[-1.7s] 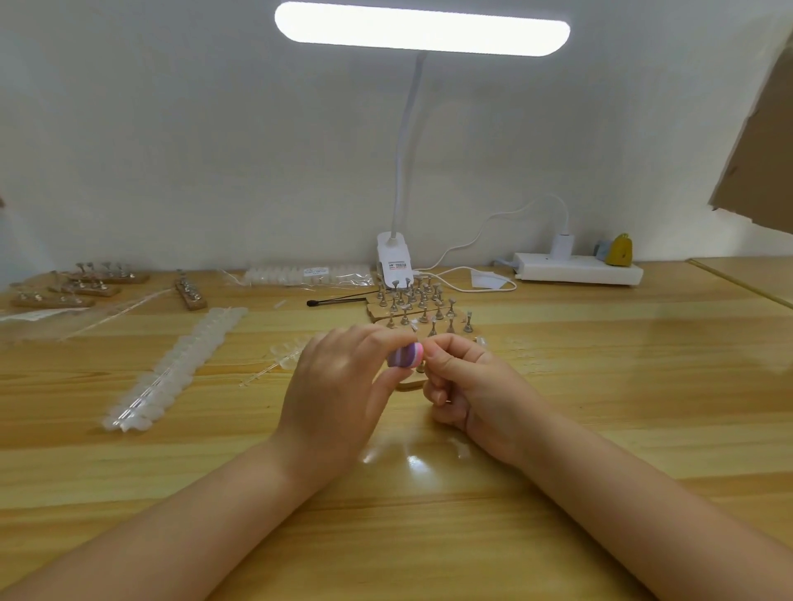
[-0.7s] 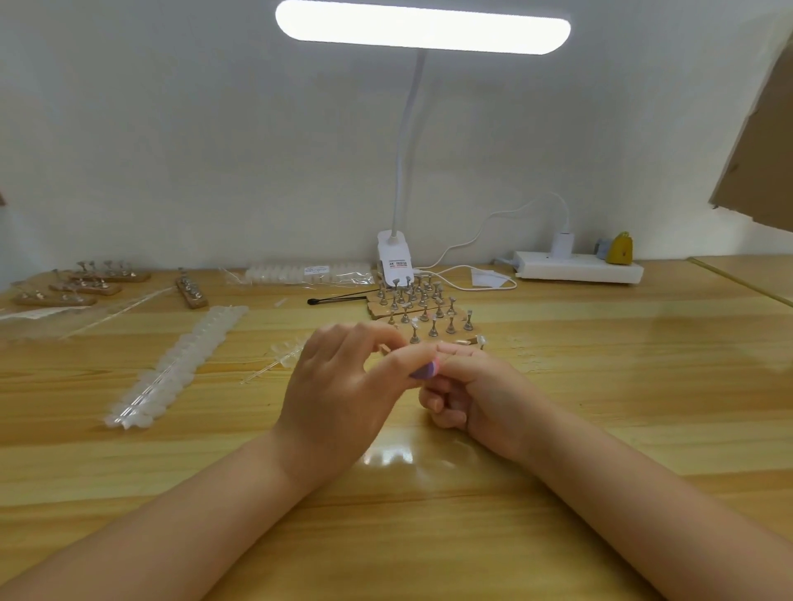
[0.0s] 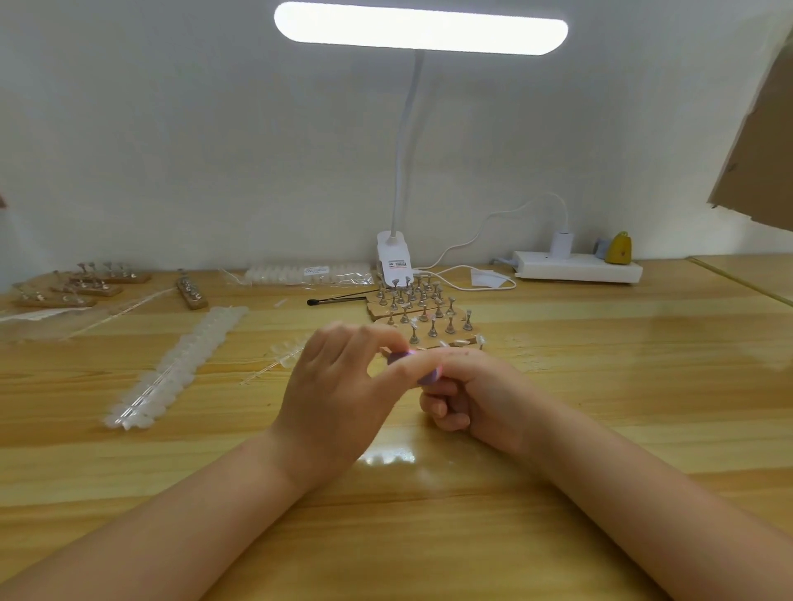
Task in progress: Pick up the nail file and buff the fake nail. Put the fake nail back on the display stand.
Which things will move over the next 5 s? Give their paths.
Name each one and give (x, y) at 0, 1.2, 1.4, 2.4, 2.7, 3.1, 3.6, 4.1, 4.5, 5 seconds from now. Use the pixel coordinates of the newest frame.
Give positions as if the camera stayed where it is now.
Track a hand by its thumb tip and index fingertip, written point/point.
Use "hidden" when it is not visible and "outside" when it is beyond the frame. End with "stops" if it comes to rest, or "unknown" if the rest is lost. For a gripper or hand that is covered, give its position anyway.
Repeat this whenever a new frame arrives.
pink and purple nail buffer: (414, 367) (406, 362) (432, 383) (433, 384) (414, 375) (360, 380) (388, 410) stops
clear fake nail: hidden (422, 351) hidden hidden hidden (421, 337) (412, 352) (396, 358) (399, 359) (406, 356)
left hand: (411, 359)/(432, 347) (407, 357)/(416, 337) (428, 368)/(440, 356) (427, 369)/(433, 357) (419, 365)/(433, 355) (385, 357)/(374, 346) (425, 374)/(419, 362) (397, 361)/(391, 356) (400, 361)/(392, 357) (409, 361)/(402, 356)
right hand: (413, 369)/(398, 377) (417, 359)/(425, 372) (410, 363)/(407, 372) (411, 363)/(412, 377) (406, 351)/(401, 375) (416, 340)/(420, 367) (411, 340)/(401, 374) (428, 359)/(428, 364) (419, 356)/(419, 358) (409, 365)/(405, 362)

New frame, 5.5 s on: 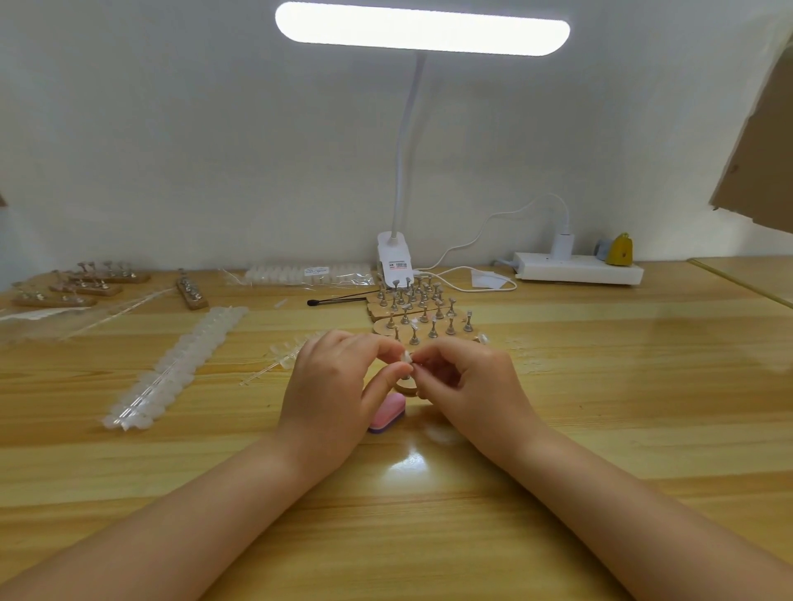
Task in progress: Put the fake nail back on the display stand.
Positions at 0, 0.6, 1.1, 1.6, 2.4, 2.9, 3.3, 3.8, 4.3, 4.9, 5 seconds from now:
clear strip of fake nails: (525, 354) (525, 354) hidden hidden (438, 334) (405, 352) (397, 349) (395, 348) (520, 365) stops
clear fake nail: (408, 357) (411, 358) (430, 353) (431, 353) (431, 353) (431, 353) (431, 353) (431, 353) (431, 353) hidden hidden
clear fake nail: hidden hidden hidden hidden hidden hidden hidden (381, 348) (388, 360) (396, 372) (397, 372)
metal nail holder peg: (413, 369) (415, 370) (430, 367) (431, 367) (431, 367) (431, 367) (431, 367) (431, 367) (431, 367) hidden hidden
left hand: (408, 362)/(403, 358) (421, 366)/(414, 354) (399, 346)/(397, 333) (388, 343)/(389, 336) (405, 348)/(402, 341) (404, 354)/(400, 360) (393, 348)/(386, 363) (374, 334)/(372, 352) (360, 339)/(360, 363) (398, 377)/(390, 372) (399, 378)/(392, 372)
right hand: (412, 367)/(408, 361) (409, 369)/(410, 366) (423, 356)/(428, 362) (529, 332)/(543, 349) (441, 324)/(464, 325) (407, 348)/(425, 354) (398, 350)/(430, 350) (400, 350)/(424, 349) (510, 349)/(529, 316) (399, 378)/(385, 364) (400, 377)/(391, 367)

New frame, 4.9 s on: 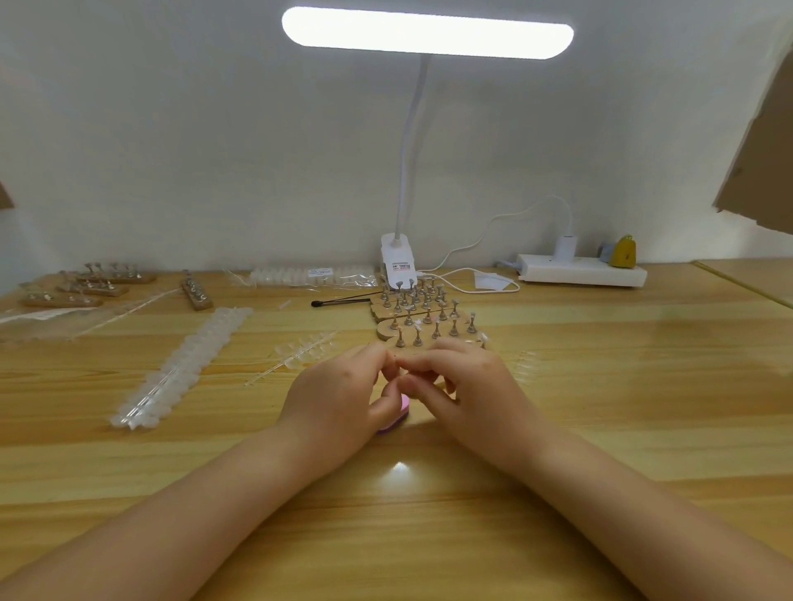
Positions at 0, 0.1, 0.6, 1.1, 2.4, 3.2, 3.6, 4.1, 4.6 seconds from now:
pink and purple nail buffer: (398, 413) (398, 413) (384, 399) (401, 357) (364, 377) stops
clear fake nail: (400, 373) (401, 373) (421, 357) (418, 357) (407, 357) (397, 352) (400, 349) (407, 355) (410, 357)
left hand: (402, 377)/(393, 373) (402, 379)/(396, 373) (401, 378)/(394, 376) (399, 358)/(397, 335) (404, 362)/(405, 350) (398, 353)/(394, 352) (402, 353)/(398, 349) (408, 364)/(404, 357) (410, 367)/(408, 356)
right hand: (403, 379)/(389, 365) (404, 378)/(395, 368) (419, 356)/(418, 364) (416, 357)/(414, 367) (406, 366)/(397, 367) (406, 365)/(408, 375) (414, 359)/(411, 361) (411, 365)/(402, 356) (417, 368)/(408, 361)

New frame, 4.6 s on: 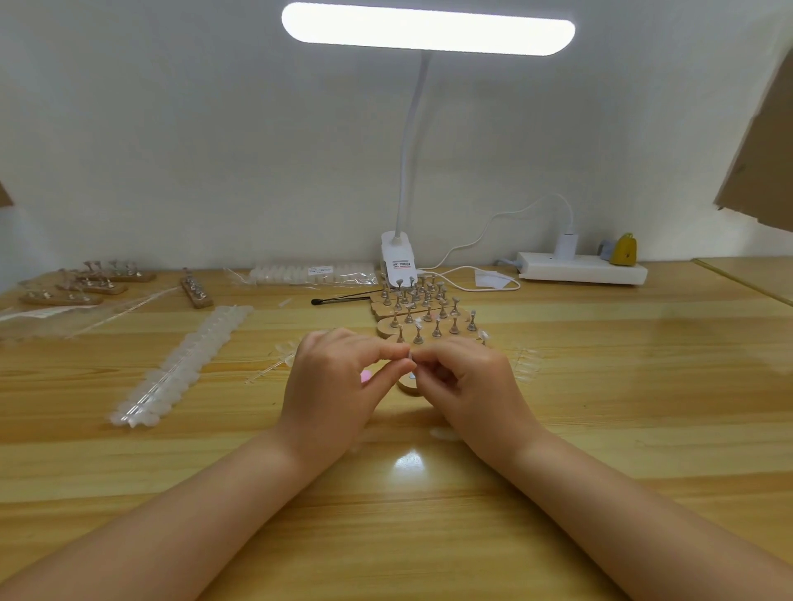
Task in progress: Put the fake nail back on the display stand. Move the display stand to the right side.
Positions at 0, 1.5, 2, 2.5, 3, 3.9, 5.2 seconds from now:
wooden nail display stand: (409, 385) (444, 372) (447, 366) (454, 344) (477, 322) (765, 280) outside
clear fake nail: hidden (424, 352) (423, 355) (432, 324) (460, 294) hidden hidden
clear fake nail: (410, 354) (401, 353) (401, 355) (409, 320) (440, 286) hidden hidden
metal nail holder peg: hidden (423, 365) (423, 364) (431, 337) (455, 308) hidden hidden
metal nail holder peg: (414, 364) (400, 366) (399, 364) (408, 332) (435, 299) hidden hidden
left hand: (411, 365)/(408, 353) (382, 336)/(390, 326) (385, 337)/(392, 328) (386, 340)/(394, 330) (379, 360)/(384, 349) (522, 398)/(507, 402) (601, 359)/(605, 355)
right hand: (418, 365)/(409, 359) (481, 377)/(487, 355) (473, 389)/(483, 357) (478, 370)/(494, 349) (497, 343)/(515, 334) (744, 287)/outside (775, 317)/(778, 329)

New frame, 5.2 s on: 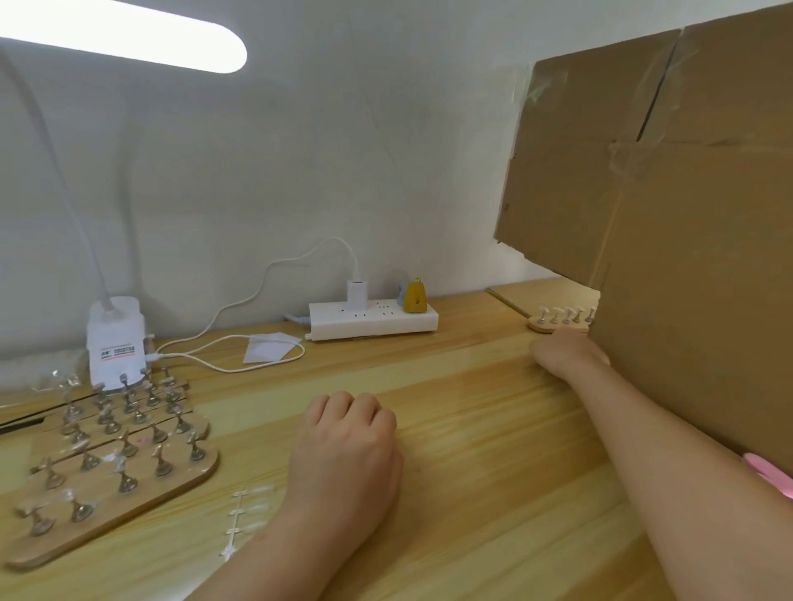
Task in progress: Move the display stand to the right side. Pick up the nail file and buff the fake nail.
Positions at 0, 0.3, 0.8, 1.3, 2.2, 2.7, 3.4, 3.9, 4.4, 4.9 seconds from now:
wooden nail display stand: (563, 322) (564, 326) (566, 320) (583, 313) (583, 313) hidden hidden hidden hidden hidden
wooden nail display stand: (119, 502) (119, 502) (119, 502) (119, 502) (100, 516) (81, 530) (42, 588) outside stops
clear strip of fake nails: (245, 525) (245, 525) (245, 525) (245, 525) (245, 525) (245, 525) (233, 530) (1, 583) outside outside
left hand: (376, 455)/(377, 452) (367, 453)/(373, 462) (382, 494)/(385, 497) (380, 498)/(378, 498) (9, 534)/outside outside outside/(1, 485) (5, 598)/(57, 554) outside/(24, 578) outside/(1, 576)
right hand: (543, 351)/(547, 360) (520, 360)/(529, 330) (551, 344)/(542, 350) (496, 352)/(512, 326) (217, 468)/(230, 395) (232, 474)/(224, 407) (228, 569)/(265, 480) (8, 600)/(66, 532) outside outside

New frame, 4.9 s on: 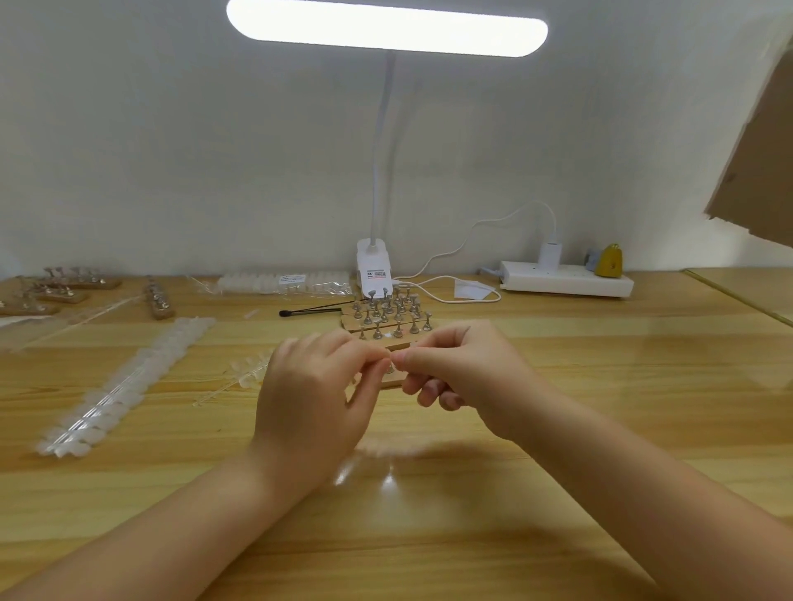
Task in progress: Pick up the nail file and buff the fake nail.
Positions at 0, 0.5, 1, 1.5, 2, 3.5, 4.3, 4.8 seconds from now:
pink and purple nail buffer: hidden hidden hidden (401, 370) (383, 363) (402, 376) (390, 374) (389, 365)
clear strip of fake nails: (388, 369) (387, 419) stops
clear fake nail: (390, 361) (425, 330) (417, 346) (416, 355) (413, 348) (414, 349) (407, 354) (406, 360)
left hand: (384, 358)/(387, 361) (394, 360)/(388, 350) (335, 372)/(337, 349) (399, 382)/(410, 355) (386, 371)/(393, 339) (404, 379)/(410, 355) (402, 381)/(385, 361) (412, 380)/(386, 358)
right hand: (391, 359)/(397, 368) (422, 334)/(419, 344) (422, 348)/(408, 354) (408, 359)/(406, 371) stops

